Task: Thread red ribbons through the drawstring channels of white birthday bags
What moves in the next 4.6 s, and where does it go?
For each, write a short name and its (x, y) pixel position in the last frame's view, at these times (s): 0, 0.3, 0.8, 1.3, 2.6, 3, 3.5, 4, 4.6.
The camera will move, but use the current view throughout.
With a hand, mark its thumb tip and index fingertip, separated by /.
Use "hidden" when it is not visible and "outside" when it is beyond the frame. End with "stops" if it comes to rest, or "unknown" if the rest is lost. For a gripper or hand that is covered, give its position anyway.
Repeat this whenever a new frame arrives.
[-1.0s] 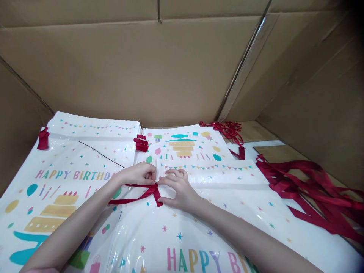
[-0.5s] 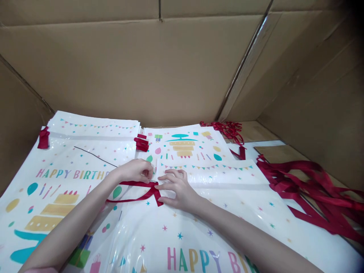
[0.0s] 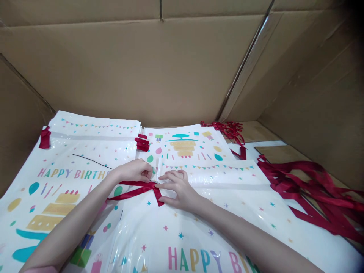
thin metal threading wire: (108, 167) (104, 173) (104, 170) (118, 176) hidden hidden hidden hidden hidden
red satin ribbon: (150, 188) (150, 187) (149, 186) (149, 184) (154, 186) (156, 188) (156, 189) stops
left hand: (149, 181)/(147, 182) (152, 183)/(151, 183) (149, 182)/(147, 183) (129, 179)/(131, 179) (141, 178)/(143, 180) (144, 178)/(148, 181) (149, 180)/(153, 182) stops
right hand: (159, 200)/(155, 187) (159, 201)/(155, 187) (159, 201)/(155, 187) (159, 200)/(155, 186) (160, 202)/(158, 180) stops

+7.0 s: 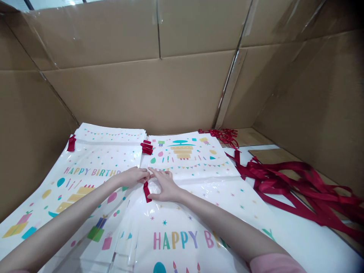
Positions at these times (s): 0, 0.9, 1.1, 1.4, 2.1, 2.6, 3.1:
left hand: (143, 180)/(144, 183) (149, 192)/(157, 177) (147, 192)/(158, 177) (146, 190)/(159, 176) (141, 189)/(155, 182) stops
right hand: (148, 198)/(148, 169) (148, 199)/(150, 163) (154, 201)/(152, 171) (213, 172)/(210, 168) (234, 173)/(237, 173) (237, 173)/(242, 174) (239, 179)/(238, 175)

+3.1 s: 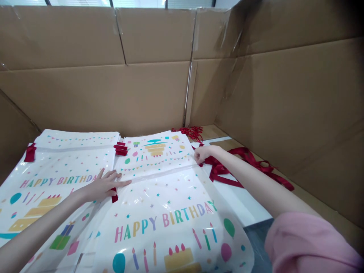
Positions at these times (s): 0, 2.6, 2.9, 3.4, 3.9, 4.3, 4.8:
thin metal threading wire: hidden hidden (167, 146) (153, 160) stops
left hand: (113, 188)/(128, 181) (115, 192)/(127, 173) (114, 194)/(125, 172) (116, 194)/(125, 173) (116, 193)/(123, 175) (113, 184)/(114, 185) (110, 180)/(112, 183)

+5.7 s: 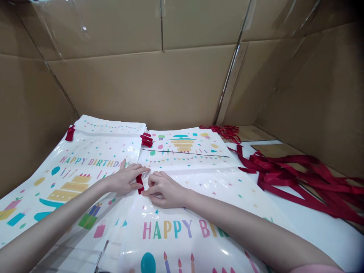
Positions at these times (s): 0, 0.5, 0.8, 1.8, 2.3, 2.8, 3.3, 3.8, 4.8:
red satin ribbon: (140, 184) (133, 184) stops
left hand: (141, 184)/(151, 172) (135, 186)/(145, 173) (136, 186)/(144, 173) (136, 184)/(144, 172) (136, 186)/(143, 171) (137, 187)/(143, 172) (138, 186)/(143, 173) (123, 190)/(130, 190) (124, 195)/(138, 190)
right hand: (150, 197)/(143, 197) (145, 197)/(138, 196) (200, 173)/(194, 172) (239, 168)/(248, 170) (232, 161)/(230, 160) (140, 196)/(135, 196) (144, 196)/(138, 197) (144, 195)/(138, 197) (144, 195)/(133, 192)

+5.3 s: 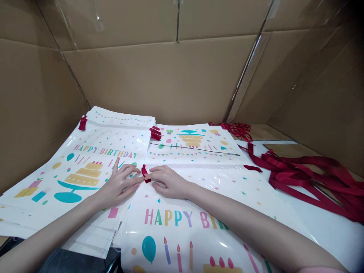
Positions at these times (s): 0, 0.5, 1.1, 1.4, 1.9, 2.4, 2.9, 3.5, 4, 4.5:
white Happy Birthday bag: (198, 218) (198, 218) (198, 218) (199, 218) (198, 218) (198, 218) (198, 219) (201, 218) (206, 216) hidden
left hand: (136, 183)/(149, 179) (136, 176)/(143, 176) (138, 175)/(146, 172) (143, 164)/(144, 164) (144, 162)/(142, 166) (140, 159)/(142, 163) (147, 168)/(151, 158) (149, 174)/(154, 159) (150, 170)/(153, 161) unknown
right hand: (155, 184)/(143, 181) (154, 185)/(145, 186) (154, 185)/(146, 187) (154, 184)/(146, 186) (154, 185)/(146, 186) (153, 185)/(146, 187) (154, 184)/(146, 187) (156, 184)/(149, 182) (257, 162)/(256, 165) (260, 161)/(263, 164)

